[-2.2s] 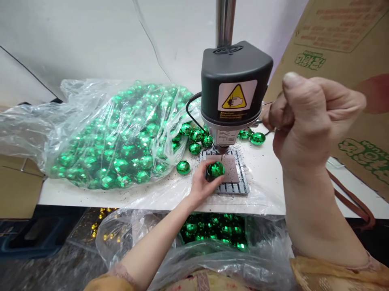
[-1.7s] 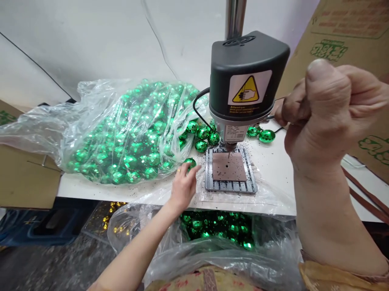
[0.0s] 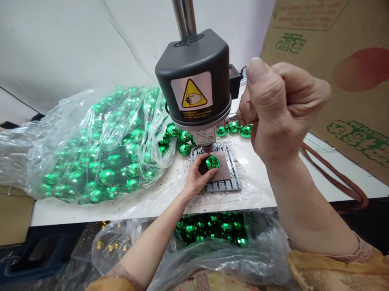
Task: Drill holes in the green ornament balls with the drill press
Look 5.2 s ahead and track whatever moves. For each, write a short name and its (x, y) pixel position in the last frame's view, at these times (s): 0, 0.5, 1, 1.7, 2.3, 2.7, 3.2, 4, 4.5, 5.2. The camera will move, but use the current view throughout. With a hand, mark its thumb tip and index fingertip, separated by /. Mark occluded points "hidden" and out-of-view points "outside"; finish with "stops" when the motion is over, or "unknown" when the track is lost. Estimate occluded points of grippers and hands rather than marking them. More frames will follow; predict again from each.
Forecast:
drill press feed lever: (238, 116) (235, 122) (236, 126) (234, 121) (233, 116) (235, 116) (235, 117) (236, 117) (236, 122) (236, 126)
green ornament ball: (185, 149) (185, 149) (185, 149) (185, 149) (185, 149) (187, 160) (203, 158) (212, 164) stops
left hand: (218, 167)/(210, 155) (218, 169)/(210, 156) (218, 169)/(210, 156) (218, 168)/(208, 156) (194, 179)/(195, 170) (187, 160)/(186, 150) (206, 162)/(200, 150) (218, 170)/(210, 156) stops
right hand: (249, 55)/(264, 118) (249, 112)/(258, 152) (243, 133)/(270, 159) (250, 105)/(264, 144) (251, 71)/(262, 121) (254, 70)/(267, 122) (252, 77)/(268, 124) (251, 77)/(271, 125) (252, 116)/(266, 152) (243, 141)/(271, 162)

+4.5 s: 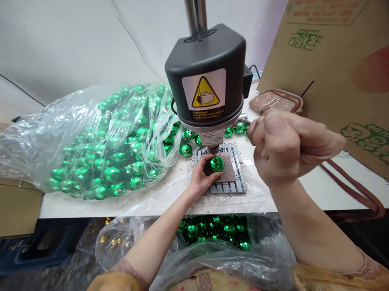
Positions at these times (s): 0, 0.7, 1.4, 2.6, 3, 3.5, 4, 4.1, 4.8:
green ornament ball: (217, 164) (216, 165) (212, 175) hidden hidden hidden hidden hidden hidden
green ornament ball: (186, 150) (186, 150) (186, 150) (208, 160) (216, 161) (219, 165) (216, 166) stops
left hand: (223, 172)/(215, 156) (223, 172)/(214, 158) (221, 183)/(211, 170) (208, 161)/(201, 152) (216, 165)/(209, 153) (222, 173)/(214, 158) stops
right hand: (268, 117)/(280, 156) (254, 144)/(283, 167) (268, 76)/(282, 128) (271, 82)/(287, 130) (271, 84)/(281, 130) (269, 89)/(281, 135) (263, 122)/(281, 156) (262, 126)/(279, 158) (251, 149)/(272, 171)

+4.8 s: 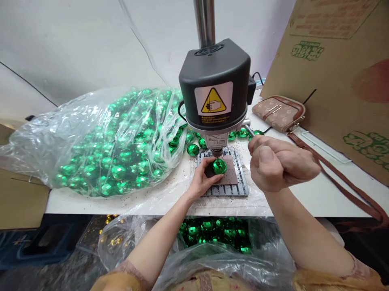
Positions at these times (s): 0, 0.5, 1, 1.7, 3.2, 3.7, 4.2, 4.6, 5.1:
drill press feed lever: (251, 133) (252, 122) (251, 123) (252, 123) hidden (290, 111) (281, 115) (269, 119) (264, 120)
green ornament ball: (219, 167) (217, 194) hidden hidden hidden hidden hidden hidden hidden
green ornament ball: (193, 150) (193, 150) (193, 151) (207, 158) hidden hidden hidden hidden hidden
green ornament ball: (203, 143) (203, 143) (203, 143) (203, 143) hidden hidden hidden (199, 150) (217, 162)
left hand: (224, 176)/(216, 160) (221, 199)/(212, 184) (193, 157)/(196, 147) (206, 156)/(204, 150) unknown
right hand: (253, 151)/(273, 172) (270, 80)/(278, 128) (271, 88)/(280, 133) (273, 87)/(285, 133) unknown

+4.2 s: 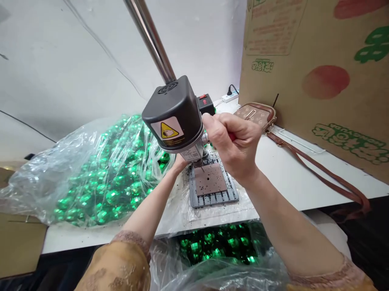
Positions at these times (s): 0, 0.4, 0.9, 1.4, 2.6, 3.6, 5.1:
drill press feed lever: (216, 137) (210, 140) (209, 140) (208, 141) (209, 145) hidden (202, 139)
green ornament ball: hidden (185, 164) (202, 173) (207, 175) (208, 177) (207, 177) hidden
left hand: (196, 151)/(191, 148) (181, 159)/(184, 156) (205, 175)/(201, 163) (214, 182)/(206, 168) (214, 182)/(207, 169) (214, 181)/(206, 168) (192, 155)/(187, 148)
right hand: (204, 119)/(228, 147) (204, 118)/(222, 149) (203, 116)/(222, 148) (202, 118)/(220, 149) (215, 146)/(243, 167) unknown

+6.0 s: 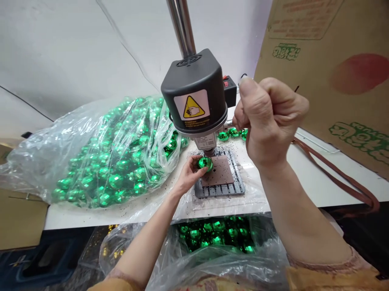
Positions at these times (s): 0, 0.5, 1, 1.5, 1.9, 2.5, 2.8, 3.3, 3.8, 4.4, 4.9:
drill press feed lever: (234, 122) (235, 123) (234, 126) (233, 131) (234, 133) (233, 130) stops
green ornament ball: (205, 164) (213, 166) (214, 166) (213, 167) (214, 168) (214, 167) (215, 215) hidden hidden hidden hidden
green ornament ball: hidden hidden hidden hidden hidden hidden (163, 151) (167, 142) (195, 162) (210, 164) (211, 168)
left hand: (209, 166)/(203, 157) (217, 171)/(212, 159) (220, 172)/(212, 159) (220, 173)/(213, 161) (220, 173)/(213, 161) (219, 172)/(212, 160) (229, 221)/(219, 201) (173, 146)/(177, 139) (198, 158)/(196, 152) (215, 169)/(209, 157) (220, 174)/(212, 161)
right hand: (240, 77)/(256, 123) (237, 78)/(259, 123) (243, 104)/(256, 144) (245, 129)/(261, 157) (242, 143)/(264, 163) (244, 118)/(254, 150) (242, 87)/(256, 129) (243, 90)/(258, 130) (241, 94)/(259, 131) (241, 93)/(258, 133) (241, 107)/(257, 144)

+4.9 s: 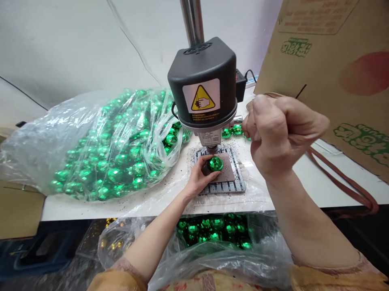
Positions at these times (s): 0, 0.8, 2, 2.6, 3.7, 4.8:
green ornament ball: hidden hidden (181, 136) (188, 145) (218, 162) (214, 164)
left hand: (221, 171)/(213, 158) (221, 172)/(213, 158) (204, 199)/(203, 188) (191, 152)/(190, 138) (220, 169)/(216, 156) (223, 170)/(214, 158)
right hand: (256, 99)/(268, 141) (254, 137)/(272, 161) (257, 85)/(270, 127) (259, 87)/(274, 128) (258, 86)/(271, 132) (255, 132)/(269, 160)

